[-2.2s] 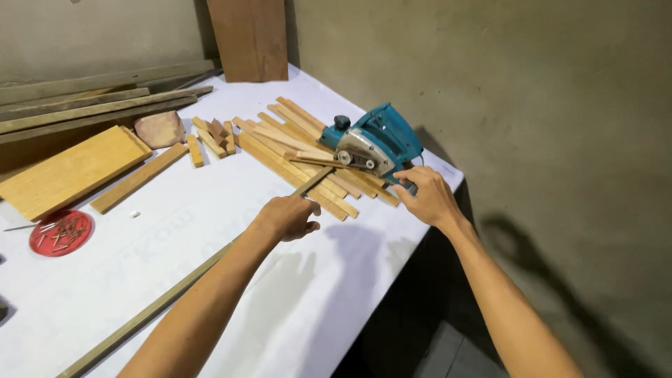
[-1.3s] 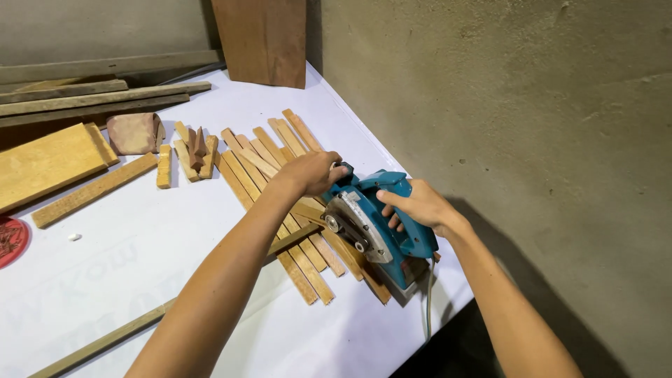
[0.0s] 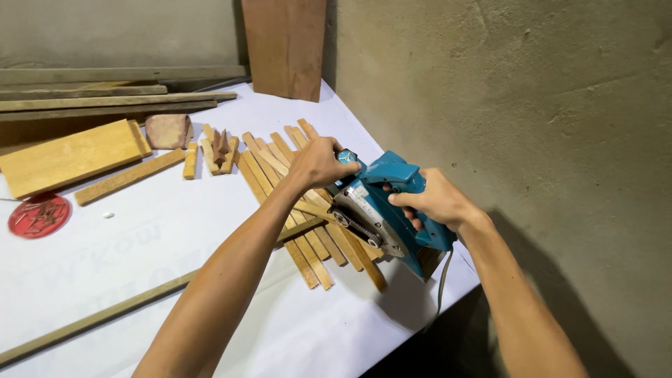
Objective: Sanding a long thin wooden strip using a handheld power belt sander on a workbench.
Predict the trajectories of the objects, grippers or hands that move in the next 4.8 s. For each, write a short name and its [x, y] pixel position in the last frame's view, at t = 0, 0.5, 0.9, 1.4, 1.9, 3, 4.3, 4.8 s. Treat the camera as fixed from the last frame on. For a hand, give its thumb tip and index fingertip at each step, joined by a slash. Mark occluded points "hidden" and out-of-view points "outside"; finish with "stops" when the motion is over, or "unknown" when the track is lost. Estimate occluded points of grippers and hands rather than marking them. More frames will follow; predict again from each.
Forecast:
teal handheld power sander: [386, 210] [274, 235] [202, 269] [238, 250] [263, 233] [283, 214] [208, 239] [115, 270]
left hand: [356, 168]/[339, 161] [229, 216]/[207, 215] [161, 276]/[134, 285] [204, 260]/[181, 271] [229, 244]/[207, 252] [245, 222]/[224, 227] [167, 245]/[150, 255] [77, 276]/[57, 285]
right hand: [391, 200]/[388, 195] [282, 230]/[288, 222] [225, 260]/[226, 251] [269, 238]/[268, 228] [288, 230]/[289, 221] [299, 211]/[253, 206] [211, 239]/[173, 230] [117, 272]/[74, 265]

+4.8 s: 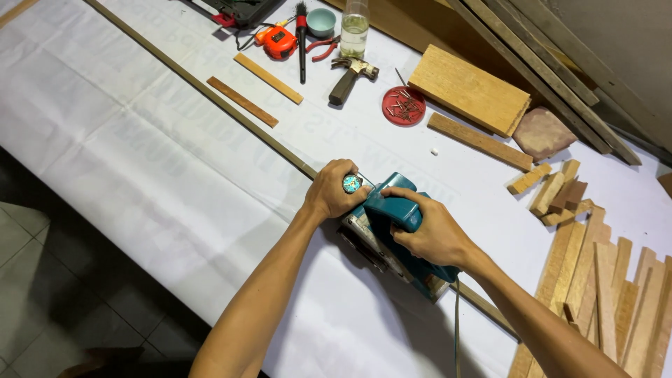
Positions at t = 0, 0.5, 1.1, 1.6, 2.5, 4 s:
teal handheld power sander: [395, 229] [350, 199] [411, 233] [509, 316] [490, 326] [516, 310]
left hand: [367, 189]/[354, 180] [331, 163]/[320, 154] [380, 190]/[365, 182] [469, 261]/[446, 250] [451, 272]/[429, 265] [471, 259]/[452, 248]
right hand: [396, 234]/[382, 194] [346, 202]/[336, 165] [417, 240]/[400, 194] [535, 337]/[507, 279] [516, 350]/[483, 289] [528, 328]/[504, 268]

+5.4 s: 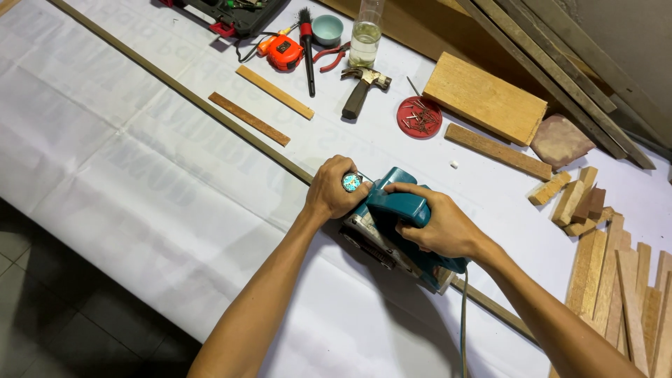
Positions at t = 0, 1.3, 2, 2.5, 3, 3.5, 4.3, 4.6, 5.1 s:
teal handheld power sander: [397, 225] [371, 218] [516, 317] outside outside [613, 374] [542, 331] [506, 300] [438, 245]
left hand: [369, 186]/[353, 180] [341, 169]/[324, 161] [476, 249]/[451, 236] [574, 319]/[543, 303] [574, 327]/[544, 314] [552, 310]/[525, 298] [491, 274]/[470, 264] [461, 249]/[441, 241] [401, 202]/[384, 196]
right hand: [400, 232]/[385, 191] [360, 215]/[349, 180] [530, 329]/[508, 274] outside/[612, 334] outside/[614, 345] outside/[593, 333] [555, 345]/[527, 292] [513, 310]/[491, 263] [435, 245]/[420, 208]

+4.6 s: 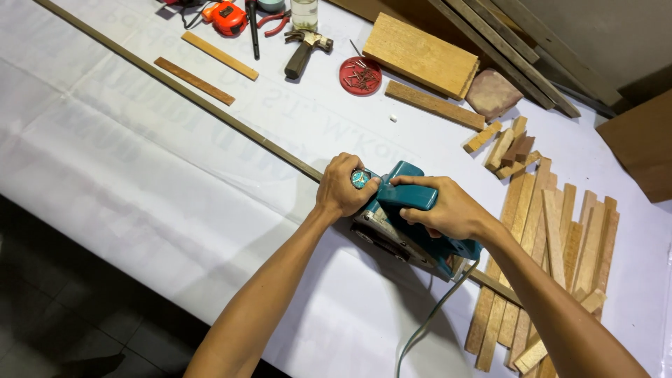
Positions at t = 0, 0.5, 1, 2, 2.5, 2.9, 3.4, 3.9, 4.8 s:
teal handheld power sander: [410, 218] [353, 177] [314, 161] [303, 158] [241, 125] [210, 111] [211, 112] [285, 151] [444, 255]
left hand: [376, 182]/[362, 178] [325, 144]/[311, 142] [289, 131]/[275, 128] [281, 128]/[269, 127] [223, 102]/[213, 100] [191, 87]/[182, 86] [189, 84]/[181, 82] [267, 113]/[257, 108] [418, 211]/[401, 202]
right hand: [404, 218]/[392, 184] [341, 170]/[333, 142] [298, 152]/[292, 127] [284, 150]/[282, 124] [220, 118]/[219, 92] [185, 101]/[186, 78] [184, 99]/[185, 75] [260, 139]/[266, 113] [443, 259]/[441, 219]

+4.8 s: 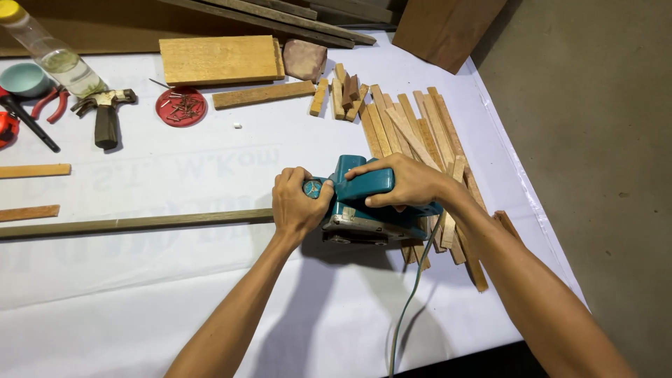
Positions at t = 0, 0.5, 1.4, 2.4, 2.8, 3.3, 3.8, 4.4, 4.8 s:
teal handheld power sander: [370, 205] [391, 196] [376, 198] [280, 205] [224, 207] [157, 212] [93, 218] [81, 229] [168, 212]
left hand: [329, 185]/[311, 187] [350, 186]/[334, 190] [336, 187]/[319, 191] [235, 194]/[219, 199] [181, 197]/[165, 203] [115, 200]/[98, 205] [47, 206]/[29, 210] [31, 204]/[15, 203] [131, 179]/[119, 177]
right hand: [371, 208]/[350, 180] [399, 202]/[372, 177] [379, 204]/[355, 179] [271, 207]/[245, 185] [210, 210]/[188, 188] [130, 215]/[111, 192] [57, 222]/[39, 196] [34, 231]/[23, 199] [124, 213]/[127, 180]

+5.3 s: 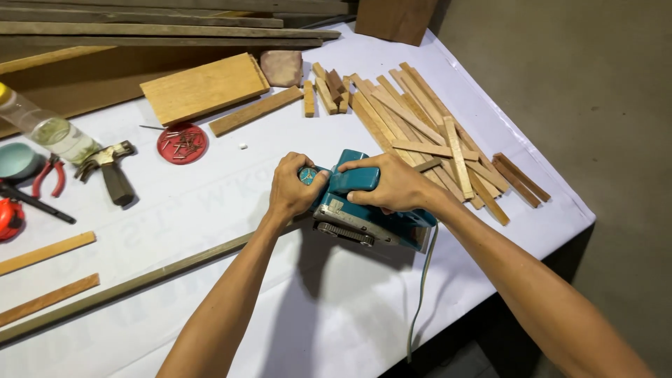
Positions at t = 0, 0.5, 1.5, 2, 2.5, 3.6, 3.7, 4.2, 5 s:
teal handheld power sander: [365, 204] [413, 180] [428, 165] [417, 171] [395, 177] [321, 199] [310, 204] [250, 223] [159, 261]
left hand: [324, 175]/[310, 174] [371, 170]/[356, 174] [385, 171]/[369, 177] [375, 175]/[359, 182] [354, 180]/[339, 187] [278, 204]/[264, 212] [266, 208]/[252, 216] [207, 227]/[194, 236] [111, 267]/[95, 274]
right hand: [354, 199]/[343, 175] [417, 181]/[392, 161] [431, 173]/[403, 159] [416, 179]/[391, 162] [396, 184]/[370, 165] [320, 205]/[291, 191] [308, 210]/[280, 195] [242, 229]/[215, 214] [137, 273]/[110, 257]

